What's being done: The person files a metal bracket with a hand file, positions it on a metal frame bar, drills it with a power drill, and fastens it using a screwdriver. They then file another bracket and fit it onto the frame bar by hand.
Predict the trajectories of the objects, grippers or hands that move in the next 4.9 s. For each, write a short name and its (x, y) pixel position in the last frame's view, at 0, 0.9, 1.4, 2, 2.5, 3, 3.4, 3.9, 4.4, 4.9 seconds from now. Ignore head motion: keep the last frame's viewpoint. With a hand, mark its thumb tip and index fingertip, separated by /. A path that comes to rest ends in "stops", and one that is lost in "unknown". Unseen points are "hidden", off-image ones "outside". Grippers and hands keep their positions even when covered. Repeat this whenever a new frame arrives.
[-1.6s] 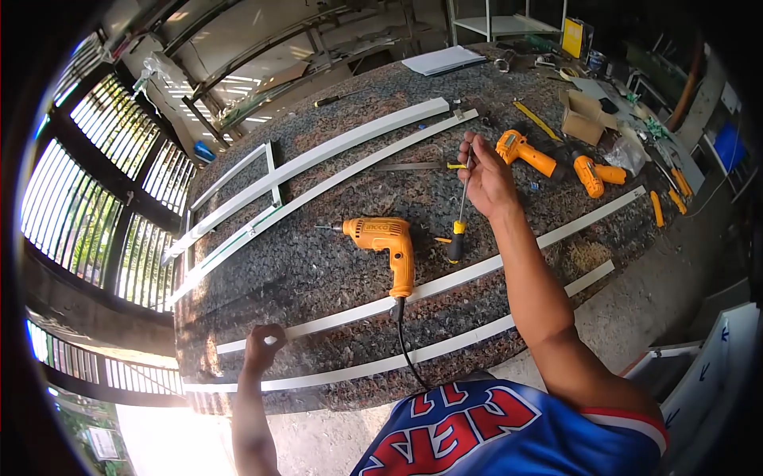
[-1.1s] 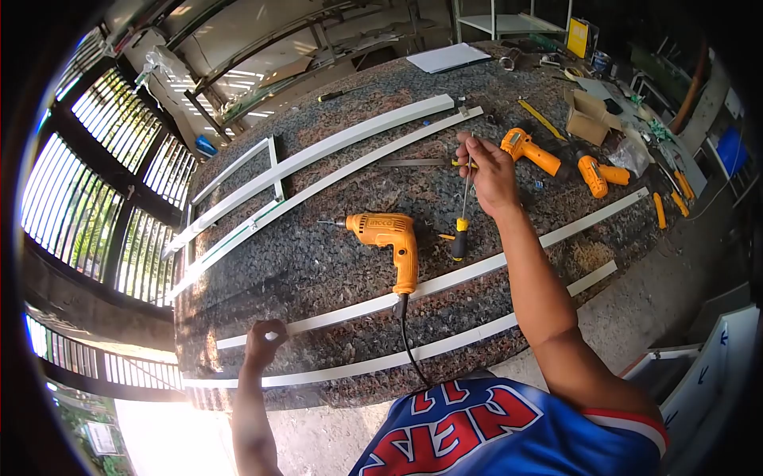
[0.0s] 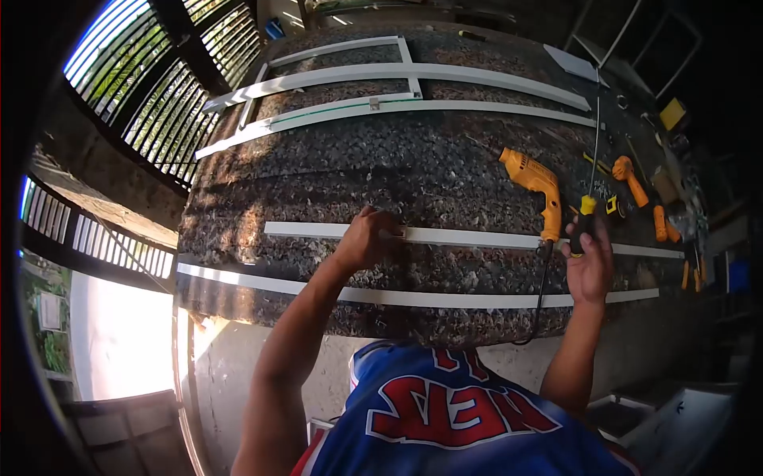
yellow and black screwdriver: (590, 190) (483, 170) (435, 160) (428, 177) (413, 202) (427, 228) (394, 230) (390, 247) (392, 234) (390, 236)
white metal frame bar: (477, 238) (471, 236) (334, 228) (333, 227) (331, 227) (451, 234) (435, 234) (440, 234) (431, 233) (426, 233)
right hand: (588, 234)/(587, 207) (489, 175)/(515, 124) (417, 177)/(424, 132) (416, 189)/(418, 152) (418, 213)/(427, 189) (421, 256)/(424, 229) (411, 267)/(407, 243) (411, 279)/(399, 252) (412, 264)/(408, 234) (415, 281)/(410, 236)

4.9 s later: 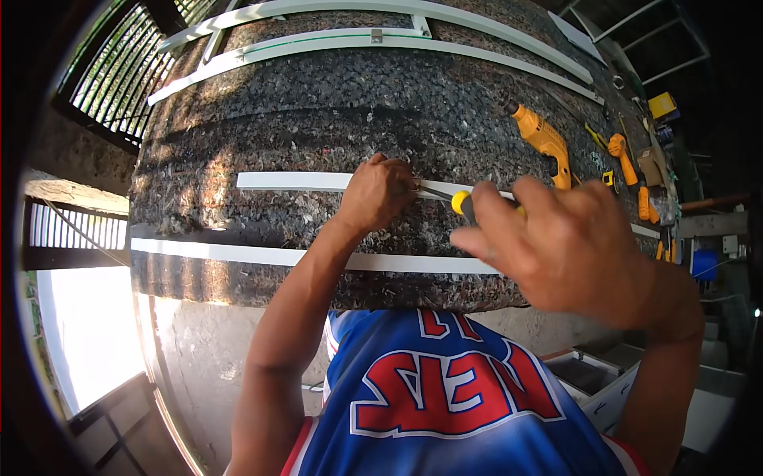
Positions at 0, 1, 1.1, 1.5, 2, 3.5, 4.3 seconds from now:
white metal frame bar: (447, 189) (330, 181) stops
left hand: (409, 197)/(408, 192) (410, 197)/(419, 181) (408, 196)/(417, 180) (410, 199)/(419, 177) (413, 199)/(416, 177) (416, 201)/(411, 187) (422, 196)/(422, 180)
right hand: (496, 264)/(495, 207) (502, 169)/(502, 136) (500, 170)/(502, 135) (496, 169)/(499, 135) (486, 167)/(489, 128) (481, 152)/(494, 133) (496, 162)/(499, 141)

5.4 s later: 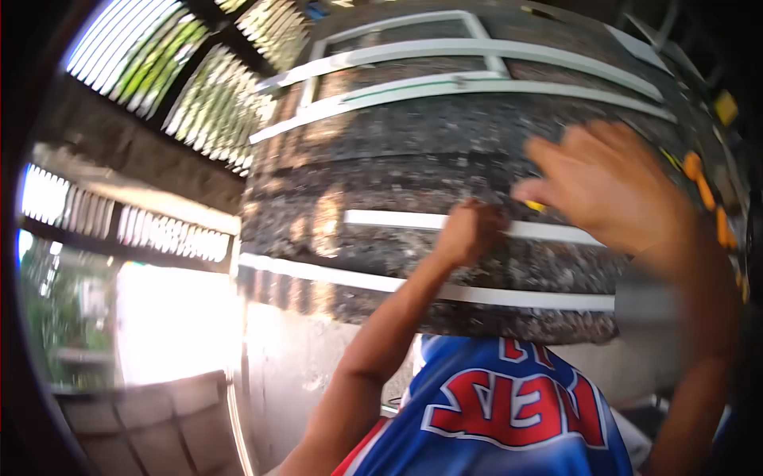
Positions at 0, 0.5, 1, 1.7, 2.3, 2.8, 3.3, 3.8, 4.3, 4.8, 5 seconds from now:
yellow and black screwdriver: (535, 203) hidden hidden (521, 203) (530, 218) (537, 205) (543, 191) (548, 177) stops
orange corded power drill: (637, 231) (637, 231) (637, 231) (637, 231) (637, 231) (637, 231) (637, 231) (637, 231) (637, 231) (637, 231) (640, 175)
white metal frame bar: (531, 230) (529, 231) (537, 234) (548, 232) (558, 234) (570, 234) (566, 238) (566, 236) (567, 235) (561, 234) (575, 235)
left hand: (497, 239)/(500, 231) (500, 238)/(500, 225) (499, 239)/(503, 226) (498, 242)/(500, 234) (499, 241)/(494, 232) (500, 240)/(499, 230) (502, 236)/(495, 225) (501, 239)/(499, 228) (501, 239)/(501, 215) stops
right hand: (536, 198)/(556, 168) (548, 193)/(551, 164) (536, 193)/(541, 168) (534, 192)/(548, 178) (550, 194)/(559, 186) (541, 197)/(549, 189) (531, 197)/(539, 198) (592, 163)/(581, 158) (565, 192)/(566, 171) (584, 186)/(594, 165) (642, 181)/(656, 170)

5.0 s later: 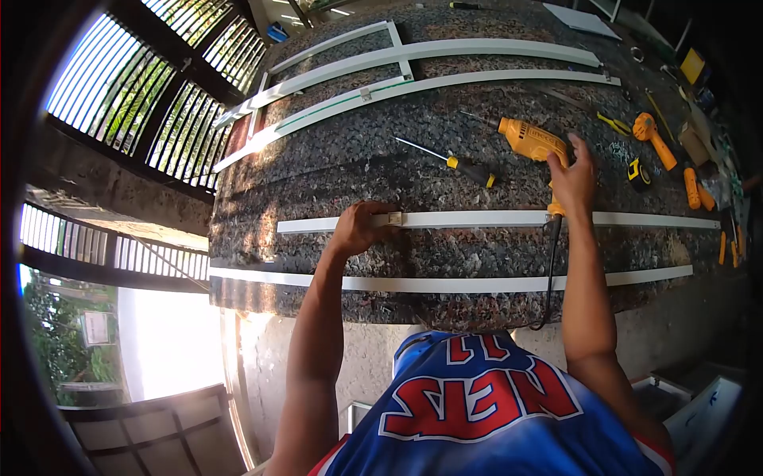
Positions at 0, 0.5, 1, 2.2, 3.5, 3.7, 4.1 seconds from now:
orange corded power drill: (536, 143) (536, 145) (529, 142) (371, 188) (363, 190) (363, 190) (365, 210)
white metal frame bar: (477, 218) (474, 219) (459, 217) (421, 218) (382, 219) stops
right hand: (552, 150)/(571, 134) (556, 165)/(571, 160) (553, 153)/(546, 160) (418, 226)/(416, 149) (390, 210)/(383, 157) (393, 209)/(378, 156) (390, 238)/(371, 174)

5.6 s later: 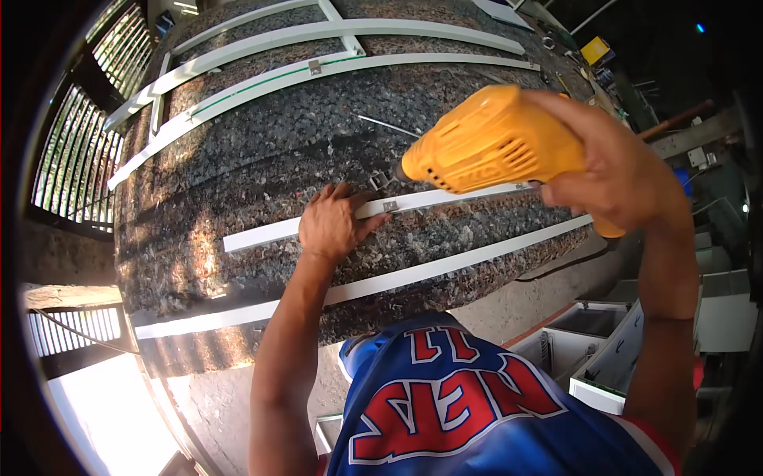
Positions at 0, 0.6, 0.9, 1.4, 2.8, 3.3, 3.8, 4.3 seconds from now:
yellow and black screwdriver: (403, 131) (403, 131) (403, 131) (403, 131) (462, 109) (481, 110) (484, 108) (444, 106)
orange corded power drill: (491, 143) (533, 125) (508, 122) stops
white metal frame bar: (444, 196) (493, 189) (471, 193) (457, 194) (463, 192) stops
left hand: (383, 217)/(367, 197) (387, 200)/(364, 187) (335, 175)/(325, 185) stops
right hand: (546, 183)/(507, 104) (551, 135)/(539, 134) (540, 129)/(543, 129) (540, 116)/(540, 117) (483, 73)/(473, 68) (508, 50)/(501, 44) (505, 46)/(492, 42) (438, 121)/(435, 104)

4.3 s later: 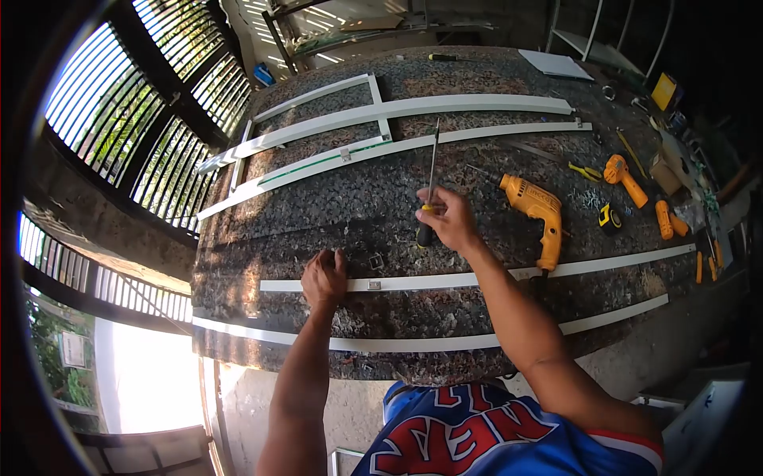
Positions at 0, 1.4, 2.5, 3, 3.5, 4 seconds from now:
yellow and black screwdriver: (429, 196) (365, 253) (340, 275) (330, 300) hidden hidden
white metal frame bar: (459, 281) (417, 285) (393, 286) (364, 285) stops
left hand: (338, 251)/(332, 262) (367, 305)/(365, 267) (367, 294)/(364, 277) stops
right hand: (419, 212)/(419, 195) (335, 260)/(334, 217) (320, 295)/(322, 265) (304, 326)/(306, 310) (291, 322)/(292, 307) (286, 317)/(292, 297)

